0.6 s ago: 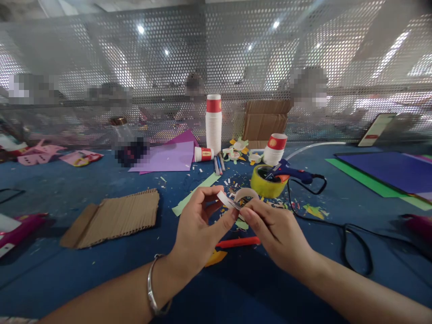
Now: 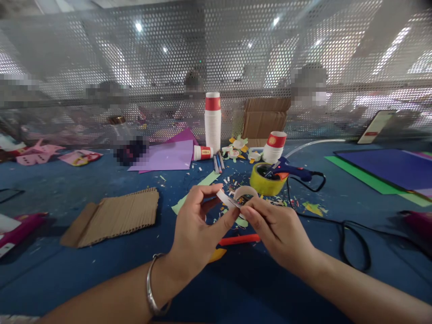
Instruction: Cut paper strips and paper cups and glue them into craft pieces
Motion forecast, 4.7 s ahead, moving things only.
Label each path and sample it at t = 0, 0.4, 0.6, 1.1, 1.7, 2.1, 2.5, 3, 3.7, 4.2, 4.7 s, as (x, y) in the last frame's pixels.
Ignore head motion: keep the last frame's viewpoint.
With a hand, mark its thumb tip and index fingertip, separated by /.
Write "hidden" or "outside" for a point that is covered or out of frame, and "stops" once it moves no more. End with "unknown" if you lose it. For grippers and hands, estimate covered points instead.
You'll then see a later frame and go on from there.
white round paper cup base: (226, 200) (226, 199) (226, 198) (226, 197) (227, 198) (227, 198) (227, 197) (229, 201) (232, 200) (239, 209) (208, 197)
small craft knife: (238, 206) (239, 204) (239, 204) (239, 203) (240, 205) (241, 205) (241, 205) (243, 207) (252, 202) (258, 198) (268, 193)
left hand: (240, 208)/(222, 191) (234, 203)/(225, 188) (233, 201)/(231, 193) (236, 204)/(227, 191) (236, 204)/(229, 193) (238, 204)/(229, 193) (237, 207)/(226, 190) (241, 213)/(229, 195) (242, 218)/(229, 192) (246, 226)/(239, 196) (214, 185)/(209, 180)
right hand: (243, 209)/(251, 228) (244, 206)/(250, 225) (243, 206)/(250, 224) (243, 207)/(251, 224) (245, 207)/(254, 225) (247, 208)/(253, 226) (246, 208)/(251, 222) (244, 212)/(250, 226) (256, 192)/(258, 210) (244, 198)/(244, 205) (253, 191)/(256, 197)

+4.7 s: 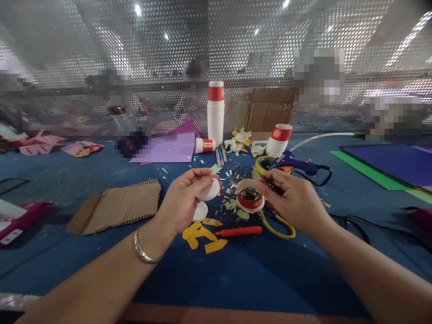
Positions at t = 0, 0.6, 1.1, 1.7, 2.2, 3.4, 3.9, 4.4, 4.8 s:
red and white paper cup body: (250, 196) (248, 167) (282, 116) (278, 131) stops
white round paper cup base: (209, 189) (209, 191) (220, 199) (219, 194) (224, 192) (221, 185) (223, 189) (223, 191) (222, 186)
small craft knife: (271, 185) (281, 169) (297, 105) (278, 119) (250, 185) (242, 189) stops
left hand: (216, 177)/(211, 172) (213, 179)/(210, 175) (232, 216)/(224, 180) (228, 211)/(222, 172) (236, 208)/(218, 162) (227, 200)/(228, 175) (226, 202)/(234, 181) (224, 205)/(236, 180) (228, 202)/(229, 177)
right hand: (255, 184)/(258, 190) (257, 168)/(266, 172) (285, 110)/(292, 109) (266, 124)/(270, 133) (236, 186)/(239, 194) (238, 191)/(246, 205) (237, 195)/(253, 213) (237, 197)/(261, 214) (237, 196)/(257, 214)

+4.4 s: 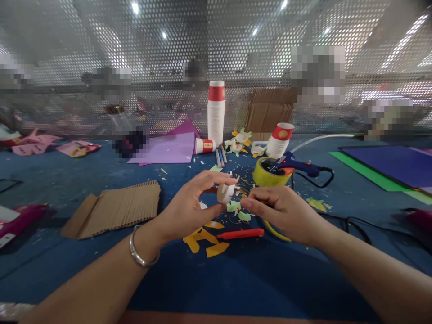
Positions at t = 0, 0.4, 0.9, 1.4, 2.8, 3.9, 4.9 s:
white round paper cup base: (225, 193) (224, 188) (225, 189) (225, 190) (231, 224) (229, 199) (232, 207)
small craft knife: (245, 195) (245, 194) (244, 196) (244, 196) (254, 201) (250, 195) (250, 203)
left hand: (227, 207)/(239, 183) (231, 205)/(232, 179) (233, 205)/(231, 177) (232, 205)/(231, 177) (245, 223)/(236, 232) (235, 201)/(232, 207) (239, 210)/(240, 216)
right hand: (241, 200)/(264, 217) (240, 199)/(261, 216) (238, 202)/(260, 218) (239, 203)/(263, 218) (239, 214)/(247, 219) (244, 205)/(246, 205) (244, 211)/(255, 218)

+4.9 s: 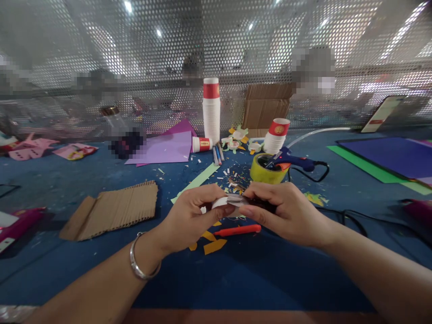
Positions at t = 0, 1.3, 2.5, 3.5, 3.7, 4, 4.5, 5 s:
white round paper cup base: (226, 204) (224, 205) (226, 208) (220, 192) (218, 190) (220, 192) stops
small craft knife: (244, 200) (242, 196) (244, 193) (247, 186) (245, 189) (247, 190) stops
left hand: (234, 207)/(235, 213) (233, 205)/(223, 214) (238, 209)/(225, 200) (219, 183)/(217, 182) (217, 181)/(217, 179) (221, 184)/(219, 180) (222, 186)/(220, 184) (223, 187)/(220, 185)
right hand: (238, 209)/(250, 214) (238, 198)/(253, 211) (230, 201)/(237, 203) (240, 189)/(242, 192) (236, 193)/(239, 193) (235, 194)/(241, 198) (237, 195)/(244, 201) (237, 195)/(244, 203)

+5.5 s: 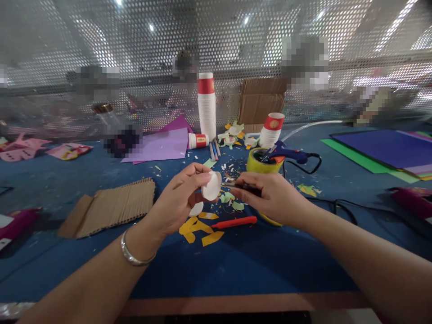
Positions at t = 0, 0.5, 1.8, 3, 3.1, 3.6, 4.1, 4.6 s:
white round paper cup base: (211, 185) (214, 192) (219, 196) (216, 193) (215, 192) (221, 194) stops
left hand: (213, 174)/(212, 177) (218, 177)/(215, 183) (219, 180)/(224, 184) (228, 189)/(217, 188) (224, 186)/(214, 185) (230, 197)/(222, 195) (236, 206)/(220, 202) (233, 198)/(220, 198)
right hand: (232, 190)/(239, 197) (231, 191)/(239, 197) (229, 192)/(237, 197) (234, 187)/(236, 191) (232, 189)/(234, 193) (231, 199)/(235, 198) (232, 204)/(244, 204) (231, 197)/(244, 205)

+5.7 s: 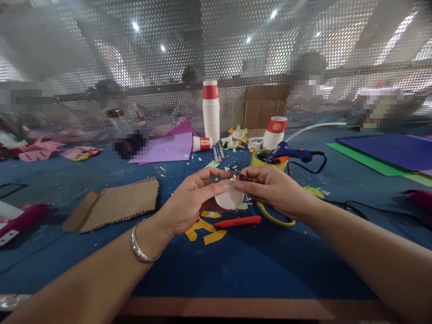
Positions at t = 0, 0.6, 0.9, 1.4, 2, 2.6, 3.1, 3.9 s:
white round paper cup base: (229, 194) (231, 188) (230, 188) (229, 189) (229, 192) (228, 192) (221, 184) (226, 187)
white round paper cup base: hidden hidden hidden (196, 206) (194, 195) (225, 195) (219, 185) (226, 188)
left hand: (232, 182)/(230, 178) (229, 182)/(230, 179) (226, 182)/(230, 177) (221, 181)/(223, 181) (194, 190)/(188, 194) (222, 187)/(214, 190) (214, 181)/(216, 166) (225, 187)/(226, 175)

